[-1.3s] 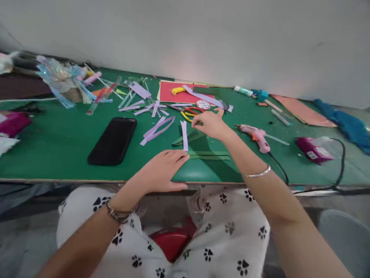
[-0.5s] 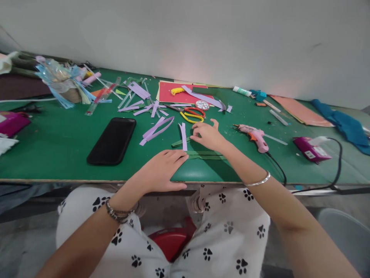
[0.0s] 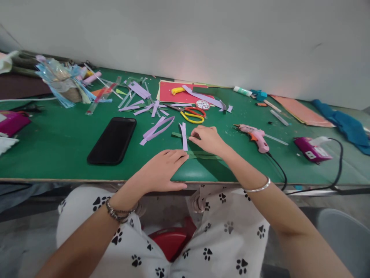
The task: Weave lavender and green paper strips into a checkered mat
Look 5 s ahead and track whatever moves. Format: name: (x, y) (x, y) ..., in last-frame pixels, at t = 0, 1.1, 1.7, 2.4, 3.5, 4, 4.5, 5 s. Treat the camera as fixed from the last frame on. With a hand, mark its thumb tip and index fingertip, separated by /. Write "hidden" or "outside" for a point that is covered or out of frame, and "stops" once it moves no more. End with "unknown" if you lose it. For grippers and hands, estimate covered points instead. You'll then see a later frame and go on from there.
green paper strip: (190, 138) (193, 141) (195, 140) (198, 140) (204, 149) stops
right hand: (190, 139)/(191, 139) (187, 141)/(186, 128) (190, 138)/(193, 139) (195, 141)/(196, 141) (196, 148)/(200, 151) (193, 148)/(195, 151) stops

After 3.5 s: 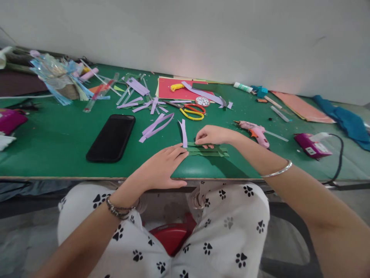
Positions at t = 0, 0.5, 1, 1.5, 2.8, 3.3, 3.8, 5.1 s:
green paper strip: (203, 146) (206, 148) (204, 148) (204, 147) (203, 145) (203, 143) (203, 142) (196, 146)
right hand: (195, 145)/(199, 148) (192, 145)/(195, 147) (193, 146)/(195, 149) (191, 145)/(193, 149) (210, 146)/(218, 151) (212, 144)/(215, 147) (211, 138)/(216, 144) (196, 143)/(194, 146)

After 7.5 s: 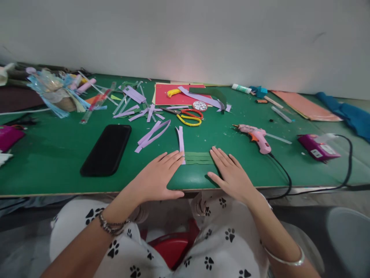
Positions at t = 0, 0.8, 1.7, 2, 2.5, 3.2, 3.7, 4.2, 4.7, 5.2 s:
folded lavender paper strip: (157, 134) (158, 133) (221, 113) (223, 115) (220, 136) (224, 143) (232, 148) (228, 147) (225, 147) (220, 150)
left hand: (182, 194)/(184, 160) (183, 180)/(183, 159) (191, 170)/(183, 161) (198, 162)/(188, 157) (185, 164)/(186, 160) (183, 162)/(185, 160) (183, 161)/(184, 160) (183, 162)/(184, 159) (183, 162)/(184, 159) (186, 166)/(184, 159)
right hand: (207, 172)/(207, 151) (171, 124)/(166, 127) (222, 136)/(219, 137) (223, 138)/(221, 140) (227, 145)/(224, 145) (235, 155)/(230, 159) (239, 159)/(233, 163) (238, 157)/(233, 161) (236, 160)/(232, 165) (232, 159)/(229, 165)

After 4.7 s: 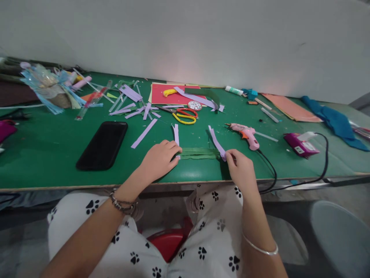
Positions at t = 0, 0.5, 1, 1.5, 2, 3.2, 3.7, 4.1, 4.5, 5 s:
folded lavender paper strip: (217, 143) (212, 145) (215, 145) (236, 150) (221, 148) (199, 152) (203, 151) (209, 159) (202, 160) (202, 165)
green paper strip: (199, 150) (197, 149) (201, 148) (202, 146) (202, 142) (202, 133) (203, 134) (207, 138) (209, 151) (205, 151)
green paper strip: (199, 153) (197, 153) (202, 152) (203, 151) (203, 147) (208, 150) (213, 152) (216, 152) (202, 153) (202, 153)
green paper strip: (199, 157) (199, 157) (199, 157) (199, 157) (203, 151) (203, 137) (204, 137) (208, 139) (212, 156) (200, 156)
left hand: (178, 157)/(179, 155) (181, 161)/(179, 155) (196, 159)/(185, 152) (181, 149)/(183, 150) (186, 147)/(182, 150) (189, 144)/(181, 150) (189, 144)/(182, 149) (193, 147)/(187, 149) (193, 155)/(187, 153) (191, 156)/(180, 153)
right hand: (226, 154)/(224, 160) (223, 154)/(221, 160) (223, 152)/(219, 157) (245, 152)/(241, 156) (227, 157)/(223, 160) (201, 166)/(200, 161) (203, 171)/(200, 171) (203, 174)/(202, 174) (202, 177)/(201, 179) (211, 166)/(210, 169)

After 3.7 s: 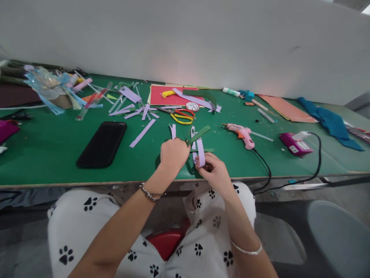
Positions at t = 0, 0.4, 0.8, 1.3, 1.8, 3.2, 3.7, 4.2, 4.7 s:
folded lavender paper strip: (199, 150) (205, 157) (198, 158) (197, 162) (201, 158) (201, 150) (213, 154) stops
green paper strip: (199, 134) (203, 137) (205, 149) (200, 149) (195, 149) (196, 146) (197, 147) (196, 145) (194, 145)
green paper strip: (207, 150) (210, 150) (196, 151) stops
green paper strip: (200, 136) (204, 138) (207, 154) (196, 153) stops
left hand: (185, 143)/(179, 148) (190, 146)/(184, 148) (190, 154)/(184, 152) (187, 155)/(177, 151) (181, 159)/(178, 150) (184, 152)/(178, 150) (181, 146)/(177, 152) (176, 146)/(176, 149) (173, 143)/(172, 150)
right hand: (199, 168)/(196, 168) (199, 171)/(197, 172) (198, 175)/(196, 176) (206, 163)/(205, 166) (197, 164)/(196, 165) (204, 163)/(202, 164) (213, 161)/(212, 165) stops

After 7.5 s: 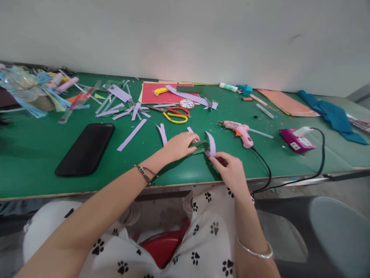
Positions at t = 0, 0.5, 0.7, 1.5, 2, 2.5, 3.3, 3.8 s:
left hand: (194, 148)/(198, 143) (192, 146)/(198, 144) (194, 147)/(194, 148) (194, 150)/(194, 144) (194, 147)/(192, 147) (197, 150)/(192, 147) (199, 155)/(193, 151) (196, 153)/(193, 152)
right hand: (210, 156)/(208, 160) (210, 157)/(208, 160) (209, 157)/(208, 160) (209, 157)/(208, 161) (209, 157)/(212, 161) (209, 152)/(216, 156) (214, 153)/(213, 153) (214, 150)/(214, 147)

